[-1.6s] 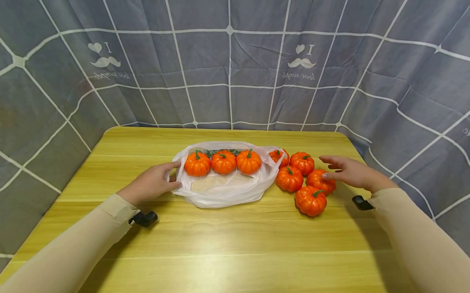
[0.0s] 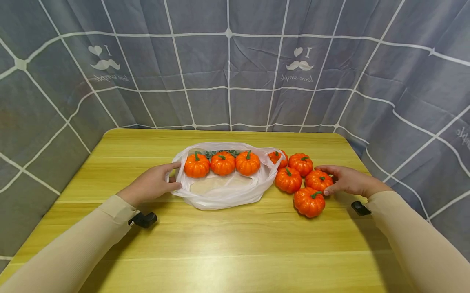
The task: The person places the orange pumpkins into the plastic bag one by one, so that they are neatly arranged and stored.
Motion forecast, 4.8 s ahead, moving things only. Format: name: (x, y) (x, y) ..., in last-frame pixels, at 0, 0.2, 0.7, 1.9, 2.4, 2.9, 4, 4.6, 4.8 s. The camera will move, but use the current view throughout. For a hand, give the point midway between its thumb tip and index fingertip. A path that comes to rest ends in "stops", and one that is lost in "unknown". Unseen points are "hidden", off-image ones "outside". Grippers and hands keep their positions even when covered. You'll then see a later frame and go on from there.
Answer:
small orange pumpkin: (318, 181) (318, 181) (318, 182) (326, 178) (304, 157) (242, 160) (202, 183) stops
right hand: (316, 181) (316, 181) (316, 182) (325, 175) (303, 154) (240, 158) (201, 182) stops

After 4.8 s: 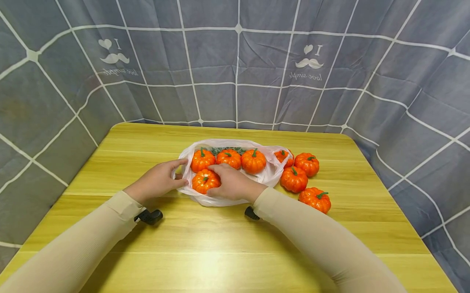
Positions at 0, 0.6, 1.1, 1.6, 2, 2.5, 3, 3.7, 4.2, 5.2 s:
right hand: (205, 180) (205, 180) (205, 180) (215, 172) (249, 163) (292, 174) (308, 195) (309, 206) stops

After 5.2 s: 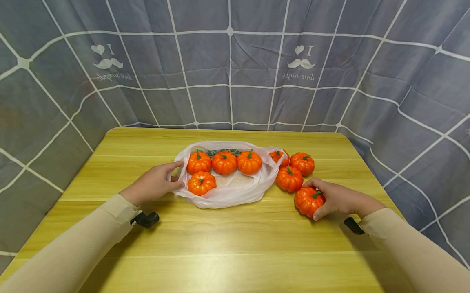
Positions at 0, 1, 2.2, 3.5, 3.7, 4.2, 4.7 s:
small orange pumpkin: (309, 202) (306, 205) (231, 163) (229, 183) stops
right hand: (305, 205) (303, 209) (228, 164) (225, 184) stops

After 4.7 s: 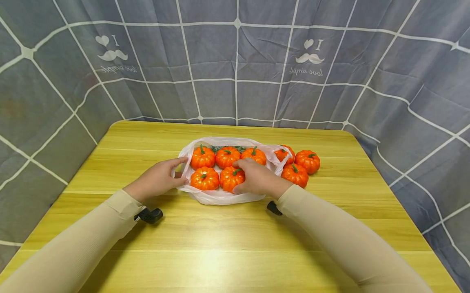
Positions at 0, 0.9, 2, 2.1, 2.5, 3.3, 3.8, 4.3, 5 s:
right hand: (230, 178) (230, 178) (230, 179) (230, 179) (230, 178) (229, 177) (241, 158) (283, 140) (304, 150)

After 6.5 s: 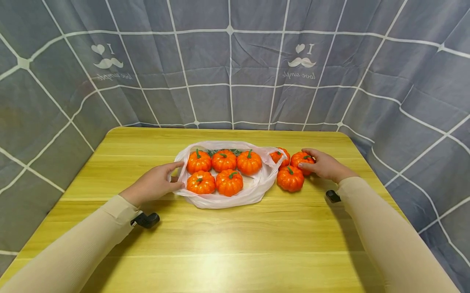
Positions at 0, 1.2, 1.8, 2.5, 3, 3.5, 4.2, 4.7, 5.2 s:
small orange pumpkin: (303, 163) (302, 163) (304, 161) (291, 138) (254, 161) (254, 175) (254, 180) stops
right hand: (298, 158) (298, 158) (300, 155) (287, 133) (249, 156) (248, 171) (248, 176) (248, 179) (248, 180)

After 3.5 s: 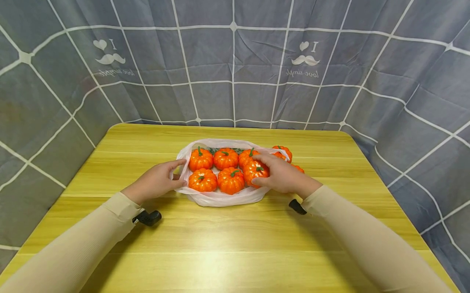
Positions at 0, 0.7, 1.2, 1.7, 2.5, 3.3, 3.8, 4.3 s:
right hand: (250, 169) (250, 175) (250, 177) (250, 179) (251, 178) (257, 166) (281, 157) (289, 172)

